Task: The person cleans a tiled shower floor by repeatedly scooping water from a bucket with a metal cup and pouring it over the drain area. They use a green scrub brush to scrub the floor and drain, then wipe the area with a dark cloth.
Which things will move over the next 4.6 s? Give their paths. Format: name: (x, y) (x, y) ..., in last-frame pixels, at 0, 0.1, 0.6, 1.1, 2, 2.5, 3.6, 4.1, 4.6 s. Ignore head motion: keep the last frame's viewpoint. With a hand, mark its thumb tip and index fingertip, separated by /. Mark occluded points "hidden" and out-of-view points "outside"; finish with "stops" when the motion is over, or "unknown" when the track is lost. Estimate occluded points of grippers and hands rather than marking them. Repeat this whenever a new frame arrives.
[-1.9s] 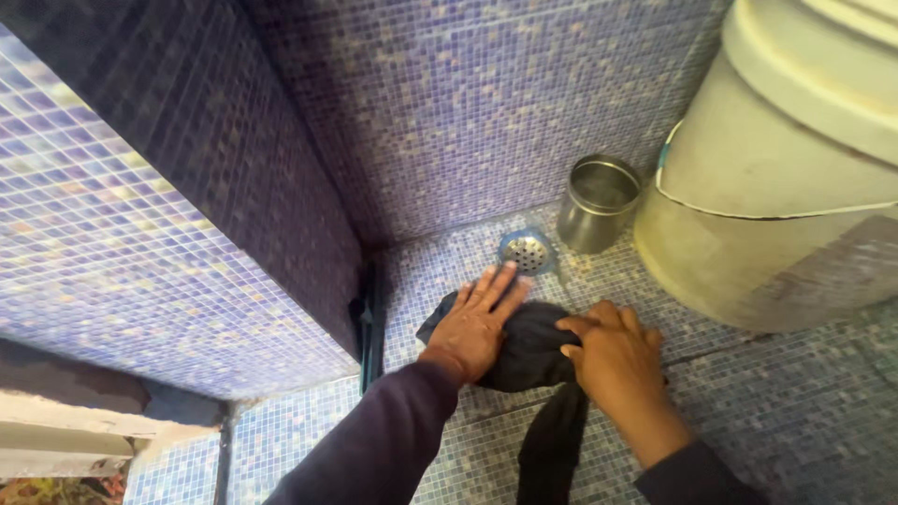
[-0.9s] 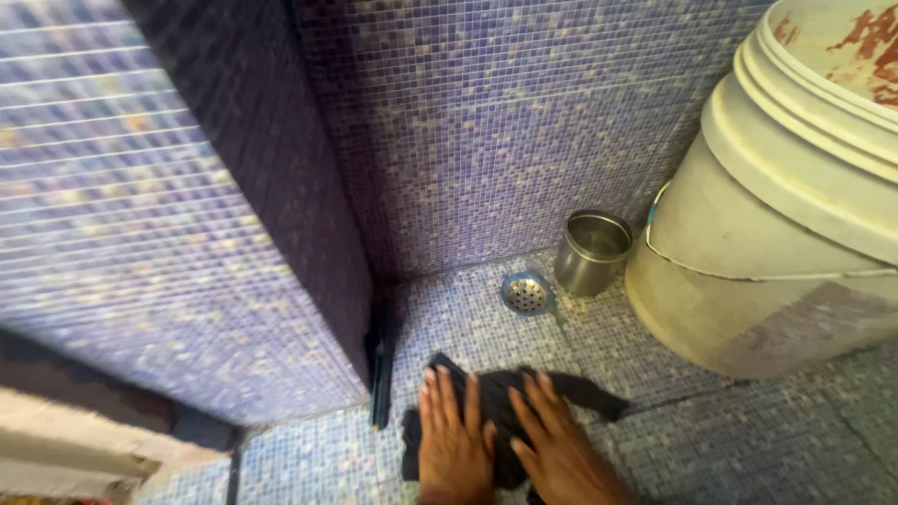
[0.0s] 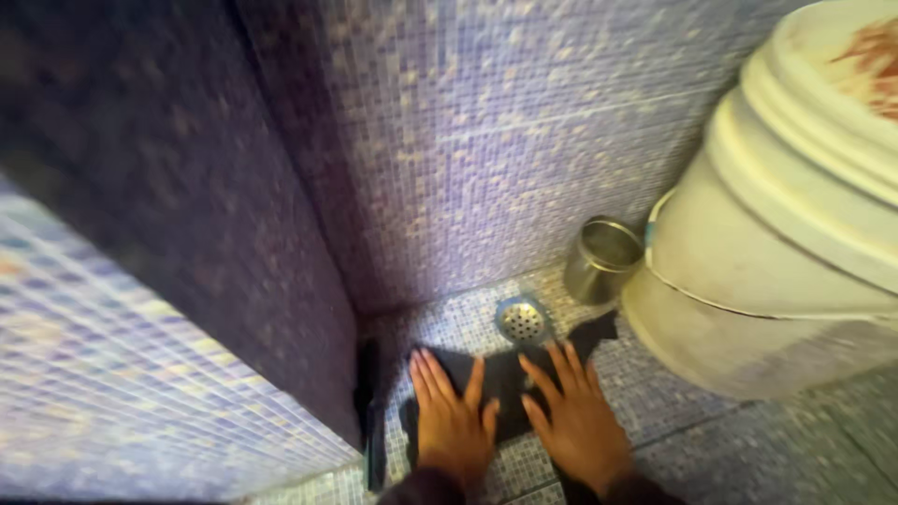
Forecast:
dark cloth: (505, 386) (522, 425) outside outside outside outside outside outside outside
left hand: (497, 403)/(474, 353) (515, 447)/(496, 388) outside outside/(768, 504) outside outside outside outside outside
right hand: (525, 403)/(527, 357) (549, 447)/(549, 393) outside outside/(795, 463) outside outside outside outside outside

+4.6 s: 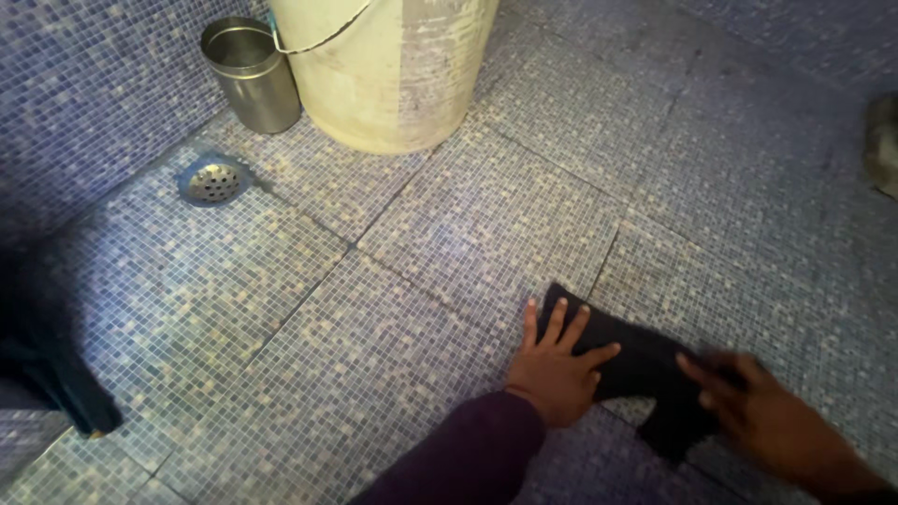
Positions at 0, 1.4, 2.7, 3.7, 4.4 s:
dark cloth: (641, 365) (187, 195) hidden hidden hidden
left hand: (600, 377)/(615, 345) outside/(156, 163) outside outside outside
right hand: (703, 402)/(683, 360) (223, 210)/(209, 208) outside (154, 219)/(134, 95) (152, 215)/(158, 94)

